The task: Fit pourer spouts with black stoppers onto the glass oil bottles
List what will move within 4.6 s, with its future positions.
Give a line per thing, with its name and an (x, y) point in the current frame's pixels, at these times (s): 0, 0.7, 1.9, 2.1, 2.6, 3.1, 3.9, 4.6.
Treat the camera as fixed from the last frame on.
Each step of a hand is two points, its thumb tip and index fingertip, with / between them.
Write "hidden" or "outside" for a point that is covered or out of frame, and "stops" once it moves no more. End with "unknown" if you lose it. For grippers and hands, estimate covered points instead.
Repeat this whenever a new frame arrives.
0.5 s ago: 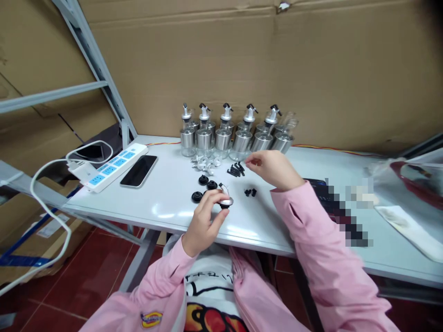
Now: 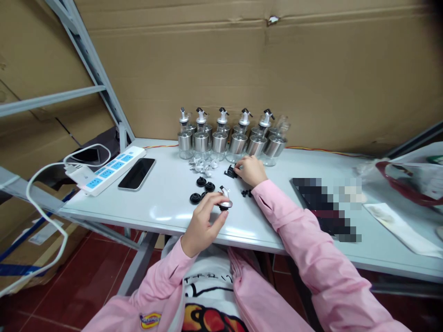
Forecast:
silver pourer spout with black stopper: (226, 201) (249, 172) (231, 170) (230, 169) (229, 172) (230, 176) (234, 181) (231, 177)
small black plastic spout lever: hidden (244, 150) (235, 158) (234, 157) (236, 162) (238, 165) (242, 172) (239, 166)
left hand: (226, 211)/(229, 201) (247, 187)/(243, 178) (229, 178)/(235, 151) (228, 178)/(235, 151) (226, 180)/(235, 154) (227, 182)/(237, 159) (229, 190)/(242, 165) (226, 187)/(238, 160)
right hand: (236, 168)/(235, 170) (244, 154)/(250, 152) (239, 165)/(237, 163) (240, 165)/(237, 164) (239, 163)/(233, 164) (243, 171)/(233, 166) (243, 182)/(232, 174) (241, 173)/(231, 171)

